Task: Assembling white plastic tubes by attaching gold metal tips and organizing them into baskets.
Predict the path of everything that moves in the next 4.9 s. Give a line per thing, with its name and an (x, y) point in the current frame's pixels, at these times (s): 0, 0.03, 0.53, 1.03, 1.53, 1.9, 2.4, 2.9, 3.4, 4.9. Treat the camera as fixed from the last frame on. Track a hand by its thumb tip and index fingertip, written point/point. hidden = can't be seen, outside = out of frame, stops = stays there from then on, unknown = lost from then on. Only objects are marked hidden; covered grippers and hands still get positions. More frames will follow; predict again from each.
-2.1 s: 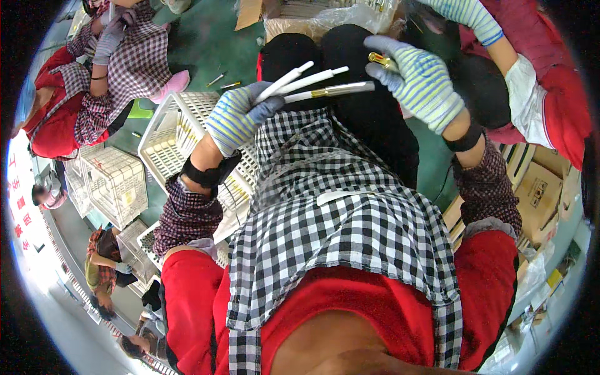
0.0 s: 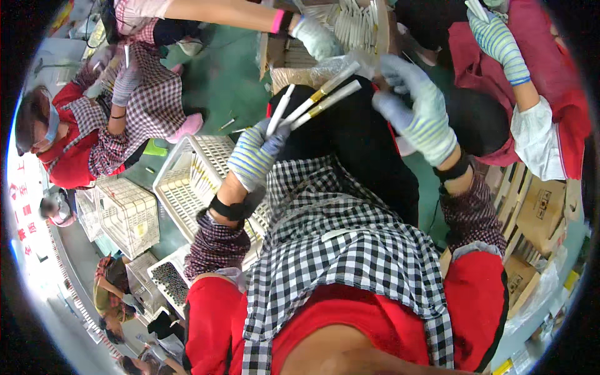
white tube with gold and clear tip: (323, 106) (323, 104) (326, 142) (469, 99) (455, 77) (427, 32) (417, 13) outside outside (369, 52)
white plastic tube: (298, 112) (297, 112) (319, 137) (467, 86) (449, 54) (423, 14) (410, 0) outside outside outside
white plastic tube: (279, 111) (281, 110) (286, 112) (244, 125) (290, 108) (293, 119) (294, 79) (294, 86) (286, 70) (225, 59)
gold tip with clear barrel: (336, 82) (334, 81) (381, 90) (429, 105) (428, 100) (413, 47) hidden hidden hidden (339, 62)
left hand: (287, 131)/(289, 129) (290, 133)/(292, 130) (297, 137)/(304, 132) (267, 134)/(266, 119) (302, 123)/(304, 112) (305, 134)/(310, 121) (296, 103)/(305, 104) (299, 109)/(307, 103) (300, 97)/(304, 94) (266, 69)/(275, 62)
right hand: (378, 98)/(372, 68) (373, 108)/(370, 71) (357, 116)/(354, 112) (417, 101)/(409, 93) (411, 98)/(410, 92) (401, 44)/(399, 40) (379, 52)/(369, 54) (375, 35)/(368, 39) (374, 11)/(367, 15) (301, 69)/(304, 52)

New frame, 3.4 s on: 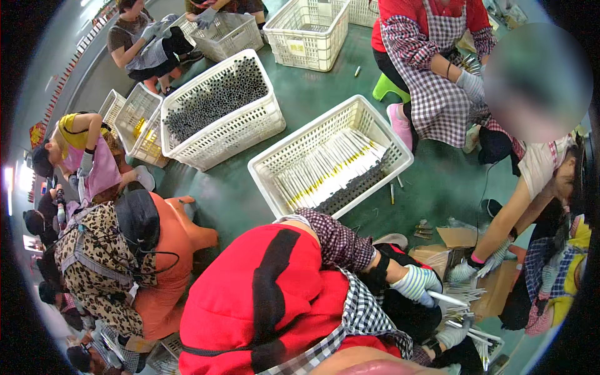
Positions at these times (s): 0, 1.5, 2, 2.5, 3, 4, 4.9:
white tube with gold and clear tip: (480, 339) (443, 356) (456, 353) (420, 314) (416, 312) (437, 320) (366, 271)
white plastic tube: (483, 333) (467, 361) (462, 351) (434, 290) (425, 290) (450, 303) (374, 227)
white plastic tube: (446, 299) (471, 284) (464, 269) (445, 285) (440, 283) (430, 288) (369, 227)
gold tip with clear barrel: hidden (444, 344) hidden hidden hidden (417, 322) (397, 287)
gold tip with clear barrel: hidden (451, 325) (458, 327) (453, 307) (444, 308) (423, 304) (394, 284)
left hand: (428, 308)/(428, 306) (455, 308)/(455, 305) (454, 267)/(454, 263) (440, 277)/(446, 275) (431, 270)/(446, 271) (428, 270)/(445, 276) (370, 283)/(380, 282)
right hand: (464, 322)/(462, 316) (447, 331)/(454, 324) (453, 322)/(462, 320) (448, 317)/(464, 308) (439, 321)/(454, 309) (417, 310)/(418, 302) (357, 290)/(357, 274)

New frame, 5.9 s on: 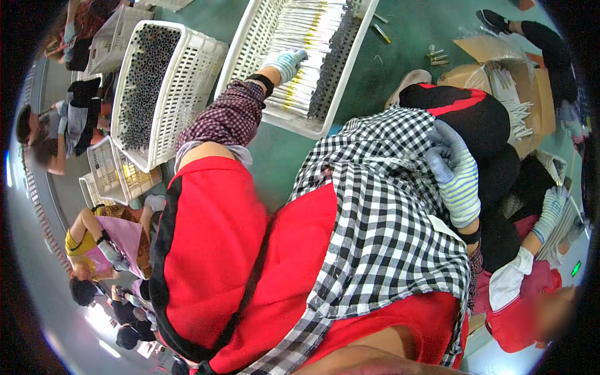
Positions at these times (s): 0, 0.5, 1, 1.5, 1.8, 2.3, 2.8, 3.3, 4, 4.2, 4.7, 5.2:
left hand: (298, 63)/(304, 58) (295, 84)/(287, 68) (319, 59)/(309, 37) (317, 68)/(327, 48) (319, 72)/(331, 56) (324, 8)/outside (326, 12)/(311, 6) (332, 31)/(340, 20) (315, 41)/(327, 28) (313, 43)/(325, 27) (288, 72)/(293, 33) (291, 71)/(290, 38)
right hand: (429, 154)/(436, 126) (433, 162)/(441, 136) (430, 170)/(439, 143) (430, 172)/(438, 145) (430, 172)/(436, 146) (434, 177)/(434, 154) (438, 185)/(433, 164) (433, 194)/(429, 173) (436, 180)/(432, 159) (437, 178)/(435, 154) (438, 172)/(435, 151) (434, 169)/(434, 150)

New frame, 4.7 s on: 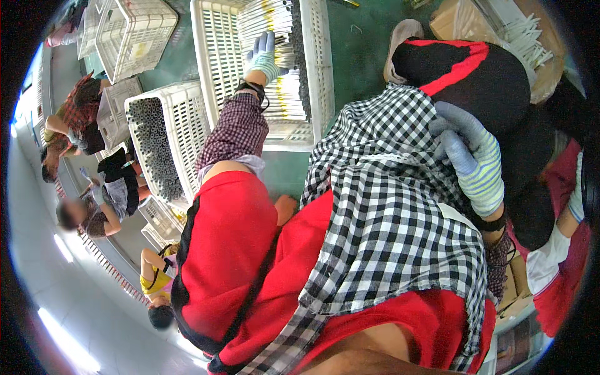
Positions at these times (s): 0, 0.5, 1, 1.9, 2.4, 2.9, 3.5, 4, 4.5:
left hand: (285, 70)/(271, 33) (289, 67)/(272, 37) (273, 51)/(269, 37) (283, 75)/(272, 64) (310, 76)/(314, 64) (290, 39)/(286, 30) outside (479, 10)/outside unknown
right hand: (445, 137)/(438, 112) (441, 134)/(437, 111) (441, 135)/(437, 111) (440, 129)/(436, 106) (438, 137)/(435, 112) (538, 146)/(543, 129) (538, 131)/(538, 118) (520, 104)/(524, 96) (502, 89)/(504, 81)

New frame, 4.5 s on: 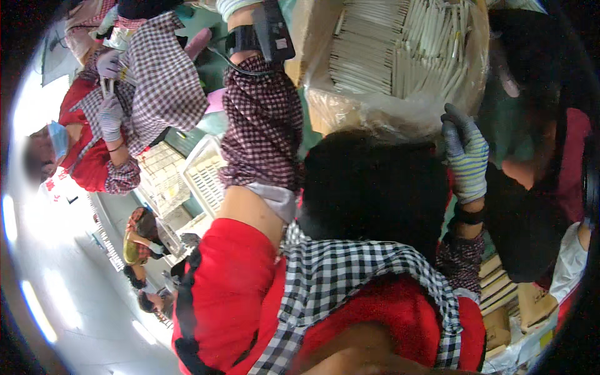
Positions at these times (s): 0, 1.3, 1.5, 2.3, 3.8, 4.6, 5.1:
gold tip with clear barrel: hidden (575, 180) (575, 180) (575, 180) (303, 62) (363, 68) (356, 52)
right hand: (448, 127)/(448, 111) (283, 127)/(276, 100) (344, 124)/(341, 95) (433, 88)/(433, 74) (429, 64)/(432, 50) (410, 47)/(406, 45) (410, 35)/(408, 27)

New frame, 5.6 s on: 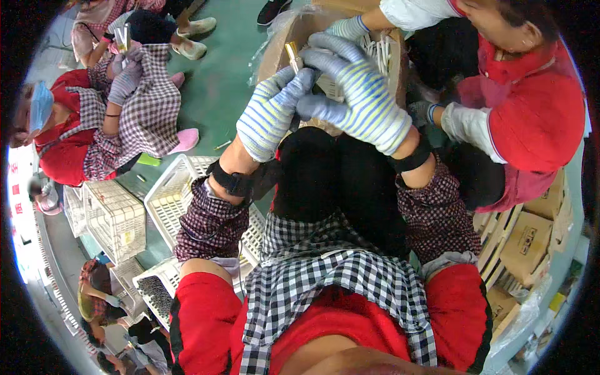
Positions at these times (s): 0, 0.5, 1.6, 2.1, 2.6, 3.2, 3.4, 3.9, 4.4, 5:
gold tip with clear barrel: (295, 59) (357, 84) (356, 143) (362, 148) (355, 148) (369, 152) (373, 164) (372, 167) (368, 168) (353, 171)
white plastic tube: hidden (303, 106) (285, 153) (291, 158) (297, 159) (331, 164) (331, 178) (330, 183) (327, 180) (322, 185)
left hand: (307, 72)/(318, 84) (296, 115)/(300, 107) (316, 158)/(318, 146) (324, 163)/(322, 151) (330, 163)/(329, 153) (324, 167)/(326, 169) (314, 186)/(316, 185) (315, 189)/(313, 187) (314, 184)/(300, 175) (307, 189)/(302, 190)
right hand: (303, 99)/(309, 57) (380, 111)/(376, 84) (352, 165)/(348, 151) (355, 172)/(353, 169) (361, 172)/(359, 153) (387, 164)/(374, 153) (390, 177)/(377, 165) (384, 188)/(375, 172) (365, 189)/(363, 183) (365, 188)/(358, 173)

